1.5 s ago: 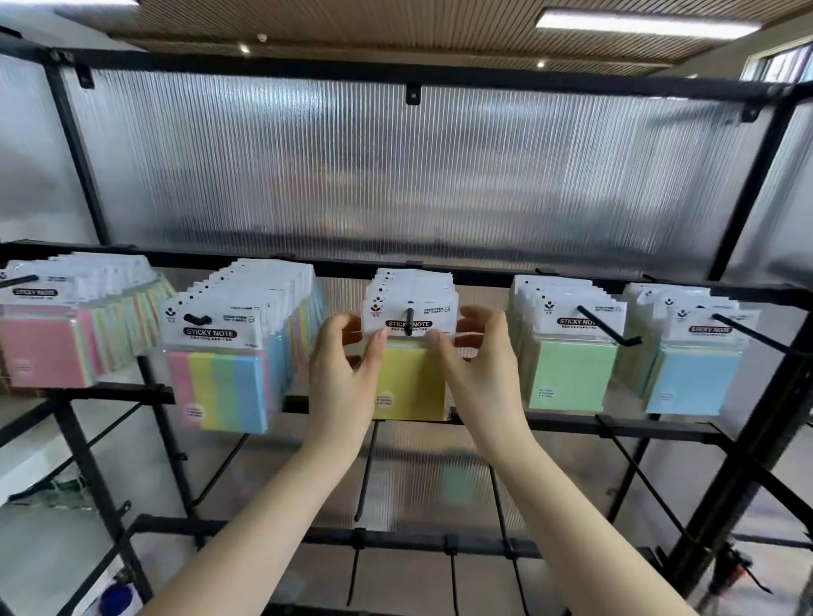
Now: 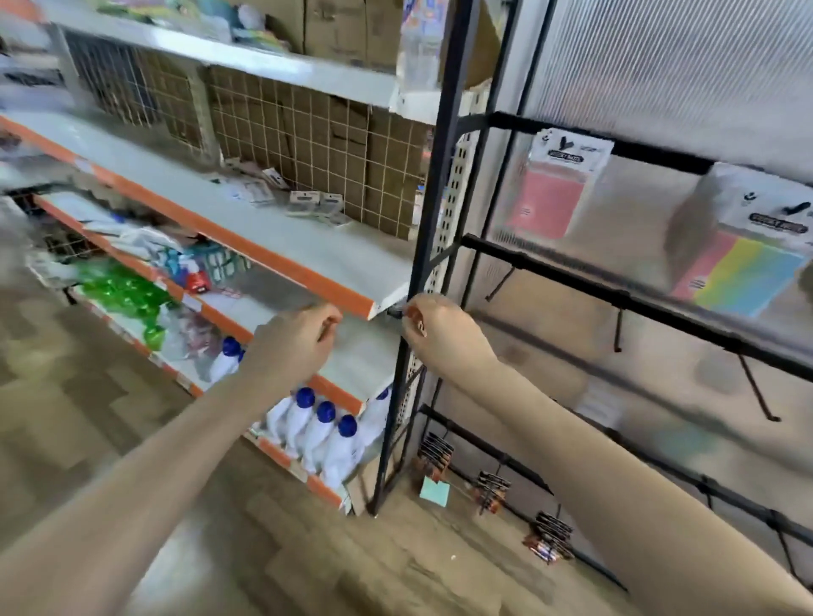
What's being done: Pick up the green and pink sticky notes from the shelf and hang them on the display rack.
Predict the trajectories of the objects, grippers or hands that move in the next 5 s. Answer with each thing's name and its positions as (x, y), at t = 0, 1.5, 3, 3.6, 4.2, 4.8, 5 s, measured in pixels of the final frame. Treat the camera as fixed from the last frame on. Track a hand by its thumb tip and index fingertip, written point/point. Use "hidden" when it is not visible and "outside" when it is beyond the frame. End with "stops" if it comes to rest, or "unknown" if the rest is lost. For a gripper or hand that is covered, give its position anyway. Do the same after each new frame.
green sticky note pack: hidden hidden (214, 180) (220, 187) (234, 174) (284, 206) (301, 224)
pink sticky note pack: hidden hidden (253, 186) (247, 192) (266, 178) (300, 211) (318, 238)
left hand: (332, 322)/(338, 317) (203, 201)/(206, 194) (218, 197)/(223, 186) (218, 194)/(224, 188) (231, 167)/(232, 164) (293, 198)/(295, 194) (311, 215)/(314, 212)
right hand: (408, 314)/(412, 309) (244, 203)/(248, 200) (240, 197)/(253, 188) (239, 200)/(250, 193) (269, 182)/(273, 177) (307, 207)/(318, 208) (330, 230)/(339, 236)

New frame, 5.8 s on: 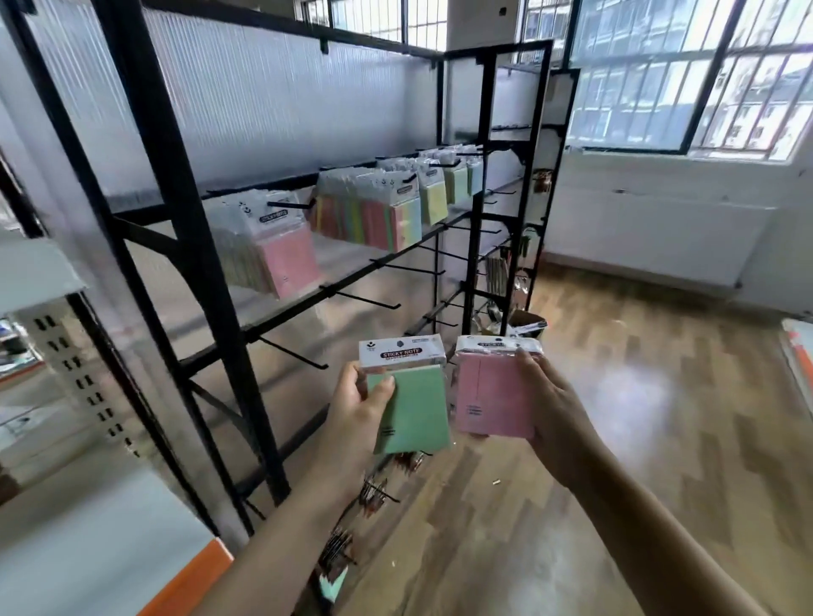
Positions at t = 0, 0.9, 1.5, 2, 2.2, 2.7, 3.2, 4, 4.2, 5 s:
green sticky note pack: (408, 396) (356, 275) (336, 266) (303, 285) (296, 280) (377, 259) (456, 238) (534, 187) (522, 175) (478, 170)
pink sticky note pack: (495, 387) (361, 233) (330, 231) (291, 243) stops
left hand: (390, 374)/(388, 369) (341, 217)/(335, 228) (302, 194)/(291, 234) (267, 227)/(253, 245) (256, 225)/(246, 247) (347, 231)/(343, 242) (455, 214)/(436, 214) (526, 156)/(513, 169) (510, 149)/(507, 157) (464, 160)/(456, 154)
right hand: (515, 350)/(495, 356) (357, 194)/(351, 201) (318, 188)/(324, 196) (286, 212)/(300, 200) (280, 216)/(293, 203) (370, 228)/(360, 254) (459, 230)/(459, 245) (526, 162)/(525, 170) (513, 151)/(513, 160) (473, 160)/(477, 153)

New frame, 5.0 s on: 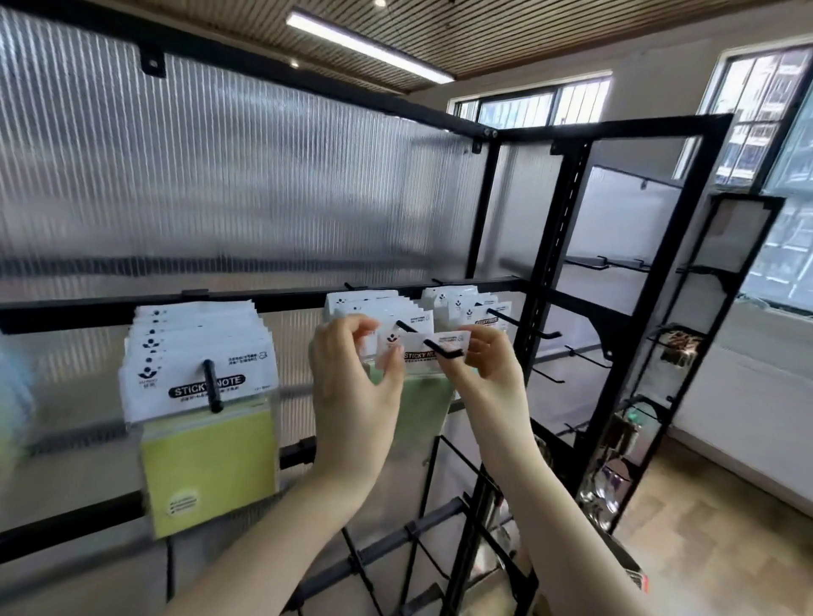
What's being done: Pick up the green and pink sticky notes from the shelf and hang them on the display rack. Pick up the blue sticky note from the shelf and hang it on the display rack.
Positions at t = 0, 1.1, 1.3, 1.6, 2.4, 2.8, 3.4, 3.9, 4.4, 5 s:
green sticky note pack: (419, 385) (402, 378) stops
left hand: (398, 346)/(375, 327) (278, 608)/(282, 588) outside unknown
right hand: (436, 346)/(451, 332) (376, 508)/(366, 504) outside outside unknown

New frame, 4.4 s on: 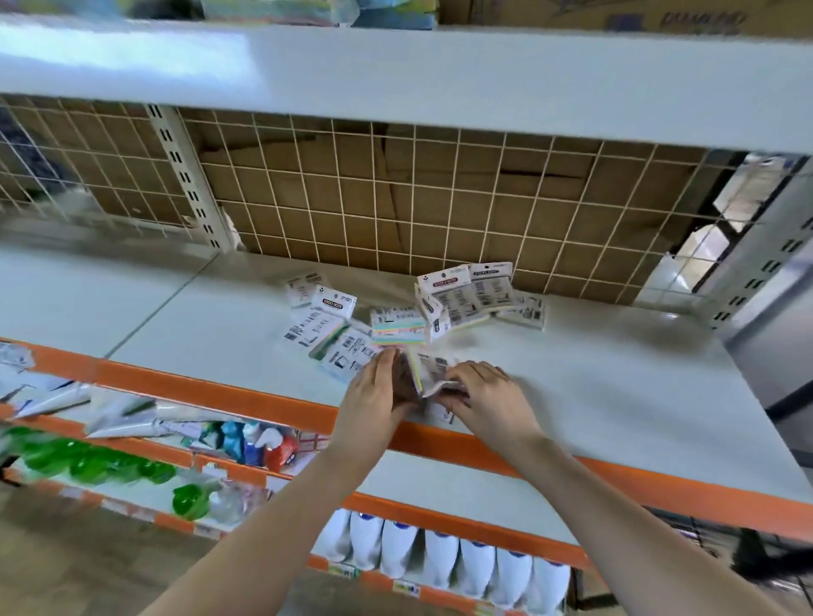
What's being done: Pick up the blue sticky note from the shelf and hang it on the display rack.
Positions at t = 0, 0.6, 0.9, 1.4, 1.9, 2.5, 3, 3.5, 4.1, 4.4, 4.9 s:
blue sticky note pack: (429, 375) (489, 341) (541, 370) (664, 410) outside hidden hidden hidden hidden hidden hidden
blue sticky note pack: (432, 406) (431, 371) (433, 328) (547, 356) outside hidden hidden hidden hidden hidden hidden
left hand: (409, 402)/(393, 347) (409, 393)/(406, 372) (428, 320)/(408, 332) (535, 328)/(530, 333) outside unknown
right hand: (436, 397)/(446, 380) (522, 345)/(516, 365) (578, 363)/(566, 370) (688, 375)/(680, 397) outside unknown

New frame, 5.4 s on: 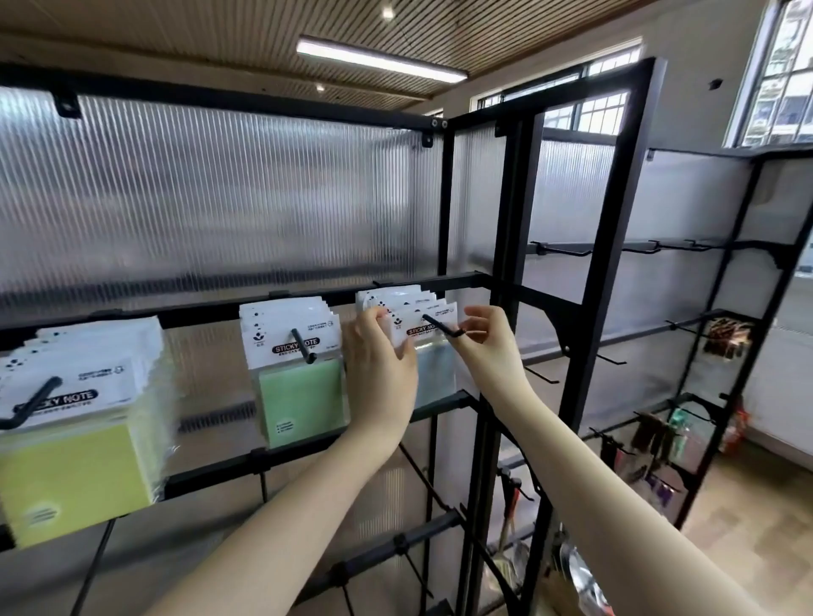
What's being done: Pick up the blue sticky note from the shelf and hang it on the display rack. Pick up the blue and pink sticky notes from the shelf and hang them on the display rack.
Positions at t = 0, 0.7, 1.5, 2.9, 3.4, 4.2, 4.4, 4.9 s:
left hand: (405, 342)/(380, 317) (401, 410)/(388, 421) outside unknown
right hand: (444, 321)/(464, 306) (454, 413)/(461, 436) outside unknown

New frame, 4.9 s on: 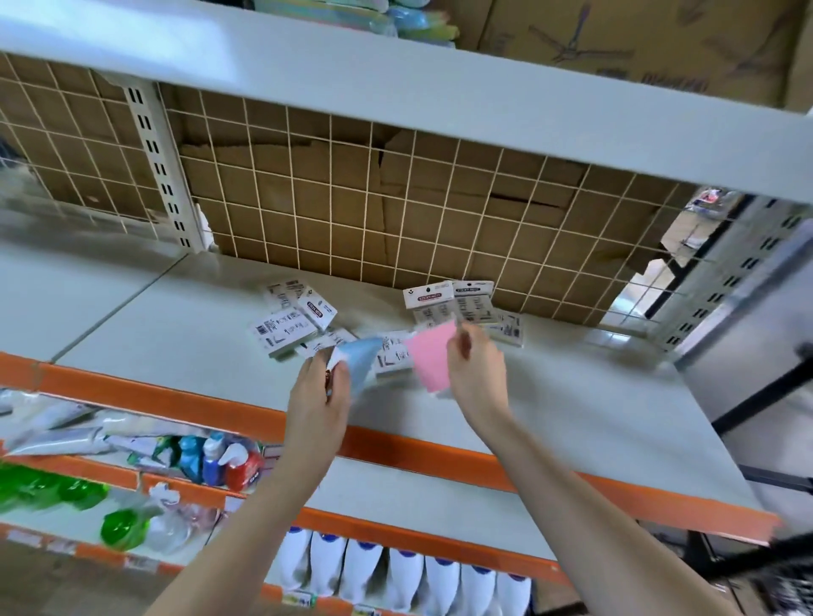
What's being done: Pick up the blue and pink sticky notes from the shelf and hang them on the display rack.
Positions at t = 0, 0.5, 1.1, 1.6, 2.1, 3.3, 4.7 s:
blue sticky note pack: (353, 362) (404, 403) (492, 417) (744, 501) outside outside outside
pink sticky note pack: (433, 354) (467, 365) (577, 412) outside outside outside outside
left hand: (334, 359)/(338, 354) (362, 359)/(407, 374) (494, 403)/(495, 393) outside outside outside outside
right hand: (459, 337)/(448, 335) (479, 363)/(465, 353) (591, 417)/(579, 402) outside outside outside outside

